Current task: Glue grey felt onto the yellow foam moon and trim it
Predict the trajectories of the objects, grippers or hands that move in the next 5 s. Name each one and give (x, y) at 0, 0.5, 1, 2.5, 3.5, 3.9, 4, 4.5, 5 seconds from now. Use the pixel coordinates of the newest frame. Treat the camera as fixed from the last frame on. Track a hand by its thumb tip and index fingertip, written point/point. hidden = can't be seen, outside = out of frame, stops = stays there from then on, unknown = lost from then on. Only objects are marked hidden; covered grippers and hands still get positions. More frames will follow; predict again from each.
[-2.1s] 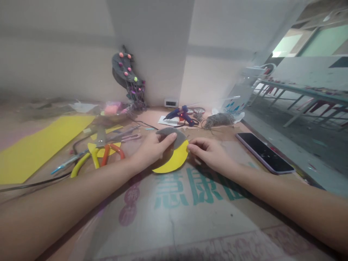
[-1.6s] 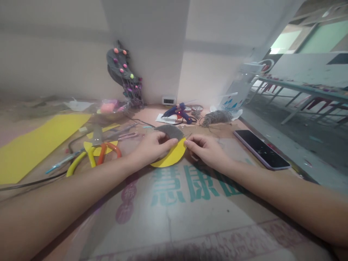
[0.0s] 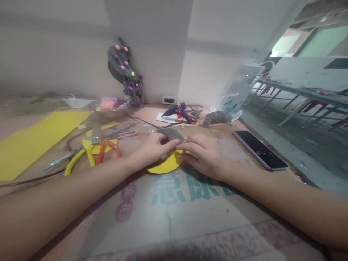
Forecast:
yellow and grey foam crescent moon: (173, 154) (174, 154) (174, 154) (174, 152) (173, 146) stops
blue hot glue gun: (178, 110) (178, 110) (178, 110) (178, 110) (183, 108) (214, 116) (216, 125) (211, 140) (209, 142)
left hand: (180, 141)/(168, 152) (181, 139)/(169, 153) (181, 139)/(169, 155) (181, 141)/(174, 148) (180, 138)/(166, 148) (177, 137)/(166, 147) stops
right hand: (182, 155)/(177, 150) (182, 150)/(178, 149) (187, 147)/(182, 150) (186, 147)/(185, 149) (181, 117)/(182, 118) (206, 127)/(204, 128) (208, 133)/(208, 134) (203, 146)/(204, 149) (200, 149)/(204, 150)

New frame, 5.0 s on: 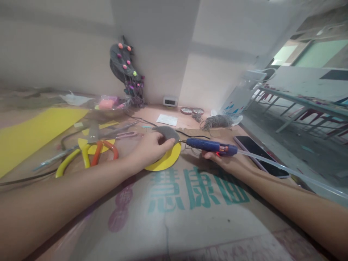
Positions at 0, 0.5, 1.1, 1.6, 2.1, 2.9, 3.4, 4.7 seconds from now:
blue hot glue gun: (211, 146) (211, 146) (211, 145) (212, 145) (196, 128) (181, 112) stops
left hand: (177, 139)/(162, 150) (176, 140)/(163, 150) (176, 140)/(164, 151) (176, 140)/(164, 151) (176, 140)/(165, 150) (176, 141)/(166, 150) (178, 143)/(173, 150) (181, 145)/(174, 153)

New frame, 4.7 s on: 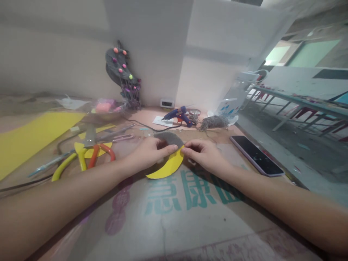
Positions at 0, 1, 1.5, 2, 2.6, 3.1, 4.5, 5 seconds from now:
right hand: (181, 149)/(181, 154) (183, 151)/(180, 136) (181, 152)/(179, 151) (184, 146)/(180, 150) (195, 134)/(192, 141) (190, 141)/(191, 144) (197, 131)/(195, 133) (184, 150)/(179, 138)

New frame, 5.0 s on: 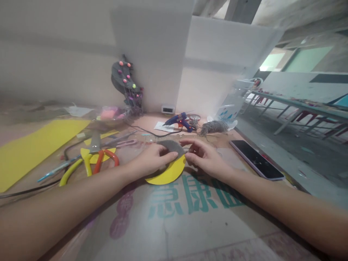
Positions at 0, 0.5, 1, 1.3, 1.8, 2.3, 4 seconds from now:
left hand: (178, 154)/(172, 163) (179, 154)/(172, 162) (179, 154)/(172, 163) (179, 154)/(170, 163) (178, 154)/(176, 160) (179, 154)/(170, 163) (174, 147)/(166, 156)
right hand: (185, 154)/(180, 143) (190, 148)/(185, 138) (191, 144)/(194, 151) (194, 145)/(191, 146) (184, 154)/(181, 149) (195, 146)/(191, 144) (199, 173)/(216, 179)

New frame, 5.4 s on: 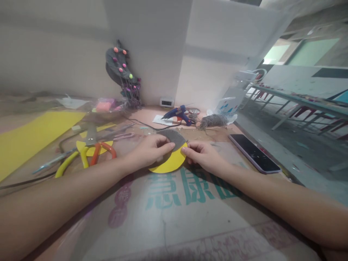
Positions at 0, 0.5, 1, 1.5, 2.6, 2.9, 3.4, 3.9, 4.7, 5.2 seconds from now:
yellow and grey foam crescent moon: (176, 152) (182, 140) (179, 136) (168, 119) (165, 116) (178, 143) (180, 144) (175, 141) (174, 137) (173, 136)
blue hot glue gun: (177, 112) (177, 112) (177, 112) (177, 112) (177, 112) (177, 112) (177, 111) (195, 100) (197, 147) (194, 149)
left hand: (177, 144)/(168, 155) (174, 139)/(170, 145) (168, 135)/(168, 141) (161, 121)/(165, 122) (149, 107)/(147, 115) (169, 138)/(162, 148) (172, 140)/(165, 150) (168, 135)/(164, 146) stops
right hand: (181, 149)/(188, 161) (192, 142)/(196, 146) (190, 147)/(194, 150) (189, 164)/(178, 135) (233, 123)/(225, 127) (208, 127)/(206, 128) (178, 120)/(179, 117) (191, 110)/(190, 114) (191, 154)/(193, 153) (189, 156)/(191, 151)

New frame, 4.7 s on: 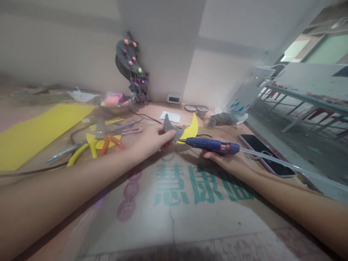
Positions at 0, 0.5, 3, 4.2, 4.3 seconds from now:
blue hot glue gun: (212, 146) (207, 148) (215, 140) (219, 137) (221, 134)
right hand: (201, 153)/(202, 151) (198, 154)/(200, 149) (205, 145)/(207, 145) (205, 143)/(207, 142) (208, 139)/(208, 140)

